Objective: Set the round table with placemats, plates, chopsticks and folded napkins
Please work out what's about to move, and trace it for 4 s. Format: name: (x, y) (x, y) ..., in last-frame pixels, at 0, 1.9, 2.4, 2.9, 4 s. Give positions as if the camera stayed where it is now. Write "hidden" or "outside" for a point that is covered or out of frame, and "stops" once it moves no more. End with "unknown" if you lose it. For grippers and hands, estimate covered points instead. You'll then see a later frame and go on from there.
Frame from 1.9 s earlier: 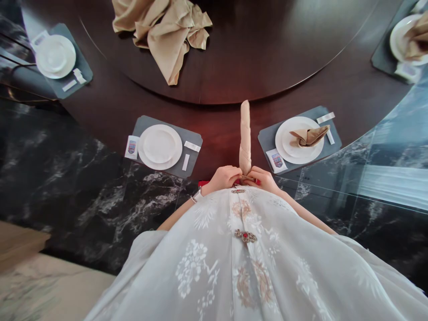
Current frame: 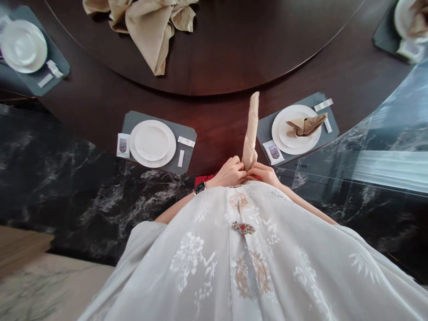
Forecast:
rolled beige napkin: (251, 133) hidden (172, 120) (132, 146) (164, 146)

